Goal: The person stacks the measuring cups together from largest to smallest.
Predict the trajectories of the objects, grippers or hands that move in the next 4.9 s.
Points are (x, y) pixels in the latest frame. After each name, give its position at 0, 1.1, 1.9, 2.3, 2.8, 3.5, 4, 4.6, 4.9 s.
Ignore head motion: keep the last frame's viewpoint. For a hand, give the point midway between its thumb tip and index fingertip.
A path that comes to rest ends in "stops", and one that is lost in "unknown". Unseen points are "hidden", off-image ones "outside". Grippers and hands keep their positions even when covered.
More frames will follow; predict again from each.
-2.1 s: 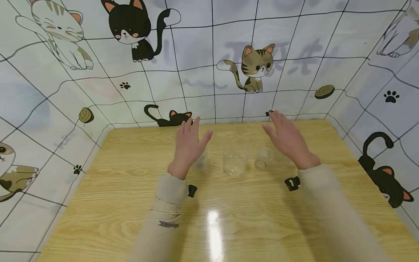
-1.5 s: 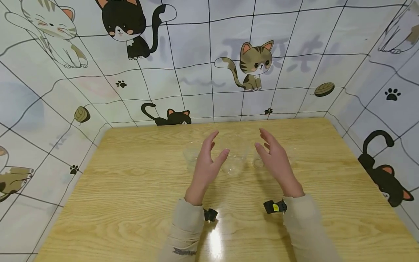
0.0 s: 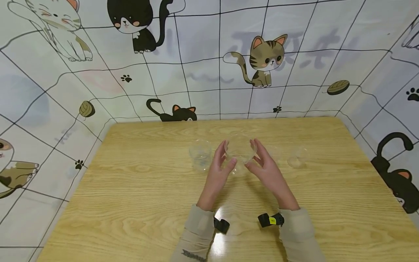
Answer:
largest clear measuring cup: (240, 154) (238, 160) (238, 162) (237, 165) (236, 169) stops
left hand: (233, 149) (234, 153) (234, 155) (235, 158) (234, 161) stops
right hand: (253, 150) (249, 154) (248, 157) (247, 159) (247, 162) (246, 164) (243, 163) stops

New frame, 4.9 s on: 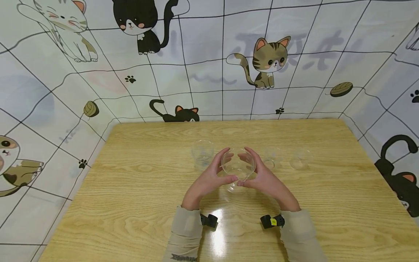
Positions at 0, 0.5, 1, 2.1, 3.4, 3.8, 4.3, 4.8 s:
left hand: (235, 161) (235, 161) (234, 161) (207, 144) (204, 151) (205, 151) (202, 153) (199, 153)

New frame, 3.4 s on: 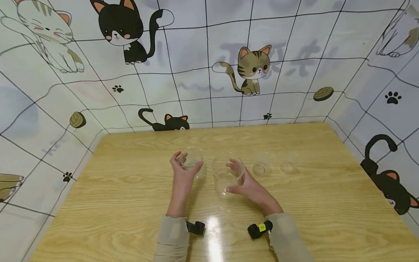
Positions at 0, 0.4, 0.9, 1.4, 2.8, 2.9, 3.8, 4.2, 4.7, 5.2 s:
left hand: (193, 157) (193, 157) (191, 158) (188, 159) (184, 159) (187, 160) (193, 162) stops

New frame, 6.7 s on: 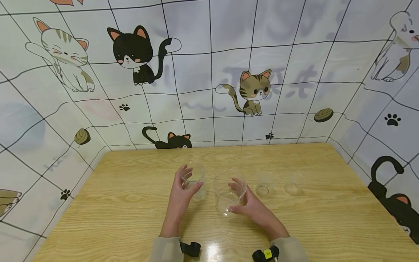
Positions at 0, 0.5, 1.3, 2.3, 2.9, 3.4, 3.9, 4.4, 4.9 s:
second-largest clear measuring cup: (194, 180) (195, 176) (198, 173) (198, 170) (198, 167) (199, 166) (202, 167) (207, 167) (215, 169)
left hand: (196, 173) (197, 171) (199, 167) (199, 164) (199, 162) (199, 161) (202, 162) (208, 162) (217, 164)

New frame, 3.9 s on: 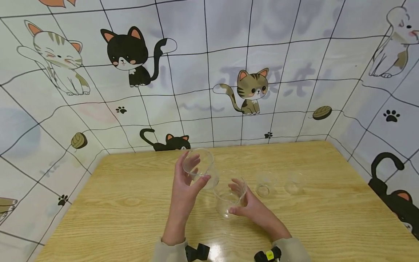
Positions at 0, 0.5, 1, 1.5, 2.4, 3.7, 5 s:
second-largest clear measuring cup: (200, 168) (206, 168) (214, 171) (219, 173) (225, 179) (227, 185) (229, 188)
left hand: (200, 164) (207, 164) (215, 165) (222, 169) (228, 174) (230, 181) (232, 183)

